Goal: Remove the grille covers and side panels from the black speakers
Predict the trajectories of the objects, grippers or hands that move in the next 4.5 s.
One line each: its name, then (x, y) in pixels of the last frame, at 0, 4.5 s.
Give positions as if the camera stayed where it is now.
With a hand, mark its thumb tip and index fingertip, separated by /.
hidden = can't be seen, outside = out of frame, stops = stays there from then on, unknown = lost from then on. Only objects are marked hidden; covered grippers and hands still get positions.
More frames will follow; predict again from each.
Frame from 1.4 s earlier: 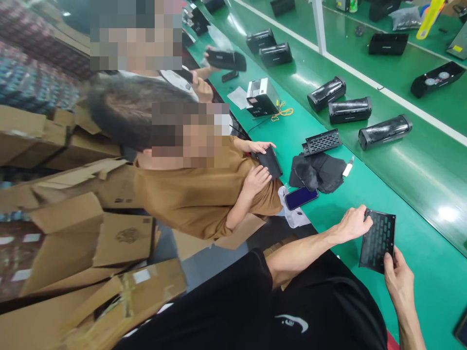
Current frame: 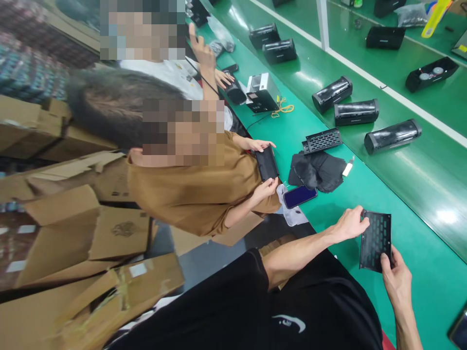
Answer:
black speaker: (393, 136) (452, 253)
left hand: (366, 220)/(364, 221) (396, 221)/(408, 211)
right hand: (383, 253)/(386, 245) (431, 285)/outside

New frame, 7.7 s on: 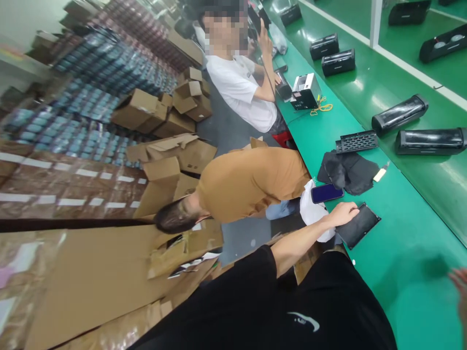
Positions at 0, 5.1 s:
black perforated grille cover: (358, 226) (414, 287)
black speaker: (431, 142) (465, 264)
left hand: (359, 212)/(358, 215) (429, 232)/(454, 256)
right hand: (462, 259)/(455, 256) (445, 285)/outside

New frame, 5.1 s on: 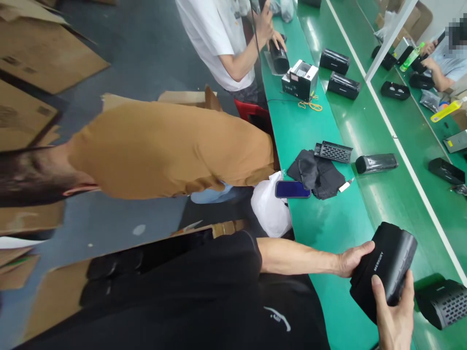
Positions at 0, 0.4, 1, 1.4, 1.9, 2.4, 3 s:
black perforated grille cover: (363, 287) (363, 286) (364, 284) (364, 283) (357, 280) (369, 278) hidden
black speaker: (385, 269) (385, 267) (391, 282) (361, 284) (355, 283) (366, 281) (348, 297)
left hand: (375, 244)/(383, 263) (380, 245)/(384, 243) (384, 251)/(400, 227) (372, 249)/(366, 244) (358, 248)/(348, 253) (347, 258)/(340, 272) (349, 284)/(366, 261)
right hand: (372, 286)/(408, 272) (379, 284)/(412, 275) (387, 317)/(412, 311) (386, 304)/(378, 293) (382, 295)/(372, 293) (362, 286)/(366, 279) (339, 310)/(361, 283)

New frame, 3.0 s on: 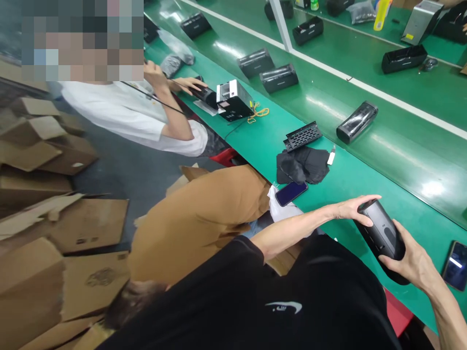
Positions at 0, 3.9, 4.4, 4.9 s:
black speaker: (383, 238) hidden hidden (444, 182)
black mesh cloth sheet: hidden hidden (345, 182) (381, 201)
left hand: (373, 229)/(383, 201) (315, 174)/(311, 176) (363, 188)/(360, 191) (367, 190)/(362, 186)

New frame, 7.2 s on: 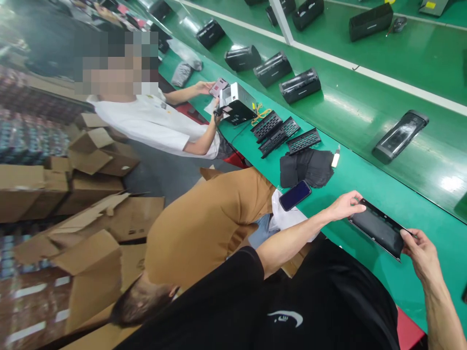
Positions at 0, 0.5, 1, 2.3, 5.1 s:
black perforated grille cover: (378, 229) (386, 233) (385, 233) (387, 234) (375, 212)
black speaker: (400, 136) (400, 136) (400, 136) (400, 136) (431, 252)
black mesh cloth sheet: (378, 228) (386, 232) (384, 232) (386, 234) (377, 211)
left hand: (366, 209)/(362, 203) (370, 212)/(367, 201) (366, 213)/(366, 201) (370, 213)/(371, 201) (356, 184)/(394, 206)
right hand: (402, 231)/(404, 234) (410, 245)/(417, 241) (409, 245)/(415, 241) (411, 242)/(416, 243) (457, 250)/outside

